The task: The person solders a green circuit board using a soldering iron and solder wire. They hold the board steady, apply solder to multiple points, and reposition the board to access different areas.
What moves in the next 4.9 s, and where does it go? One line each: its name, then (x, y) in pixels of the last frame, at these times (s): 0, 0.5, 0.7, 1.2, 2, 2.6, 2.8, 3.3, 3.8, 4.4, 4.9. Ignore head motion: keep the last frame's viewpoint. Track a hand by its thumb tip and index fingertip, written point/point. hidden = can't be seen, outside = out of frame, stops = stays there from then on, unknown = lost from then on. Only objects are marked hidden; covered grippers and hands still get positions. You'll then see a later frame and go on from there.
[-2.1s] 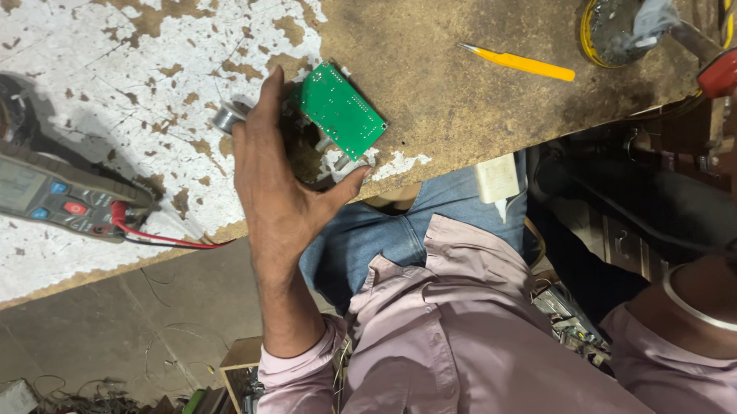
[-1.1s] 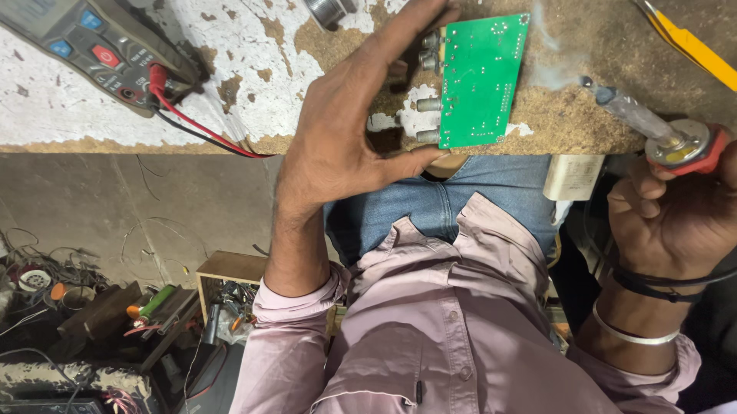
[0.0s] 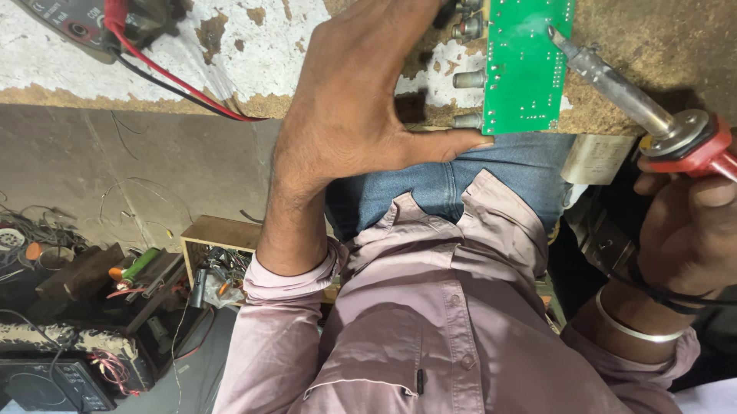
green circuit board: (526, 60) (516, 60) (511, 56) (509, 55) (515, 54) (519, 54) (519, 52) (512, 46) (508, 45) (510, 43) (513, 43)
red-handled soldering iron: (686, 144) (667, 156) (651, 150) (633, 157) (624, 157) (628, 161) (626, 158) (622, 165) (618, 166) stops
left hand: (466, 144)/outside (468, 140)/outside (467, 136)/outside (476, 129)/(450, 5) unknown
right hand: (709, 190)/(678, 169) (649, 211)/(679, 186) (630, 207)/(674, 184) (612, 203)/(634, 183) (605, 211)/(649, 191) (604, 211)/(651, 193) (606, 209)/(652, 188) (609, 216)/(639, 197) (603, 213)/(635, 196) (602, 217)/(636, 186) (603, 206)/(633, 181)

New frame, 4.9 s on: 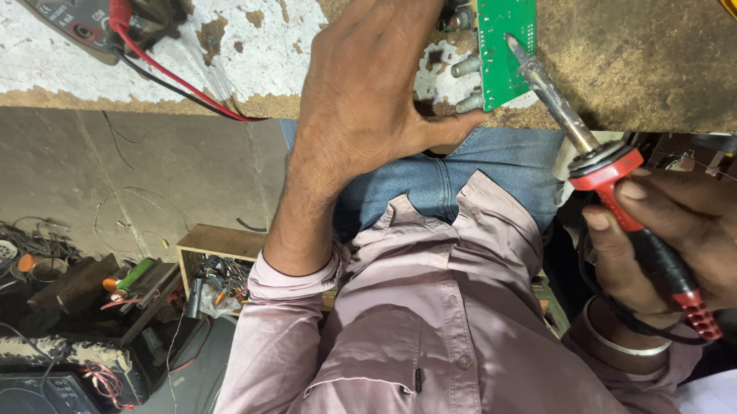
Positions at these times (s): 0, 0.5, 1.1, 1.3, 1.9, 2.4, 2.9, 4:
green circuit board: (507, 44) (511, 45) (508, 52) (508, 53) (506, 55) (505, 46) (506, 28) (497, 29)
red-handled soldering iron: (606, 167) (646, 149) (666, 124) (676, 119) (670, 117) (655, 119) hidden (655, 171)
left hand: (476, 123)/outside (477, 123)/outside (467, 122)/outside (468, 122)/outside (471, 125)/(451, 1) (472, 119)/outside (473, 113)/outside (456, 105)/outside
right hand: (595, 203)/(623, 179) (630, 202)/(672, 185) (665, 170)/(667, 155) (675, 162)/(674, 143) (667, 162)/(666, 156) (656, 166)/(683, 145) outside (638, 216)/(663, 208)

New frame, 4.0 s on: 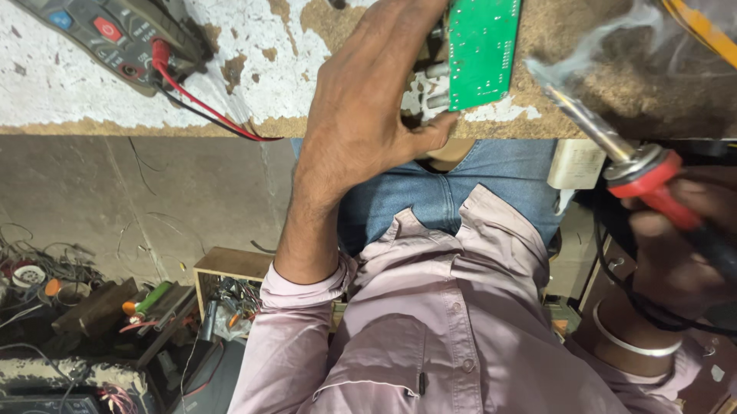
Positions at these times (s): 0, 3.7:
green circuit board: (481, 48) (487, 76)
left hand: (450, 117)/(436, 3) (452, 123)/(429, 57)

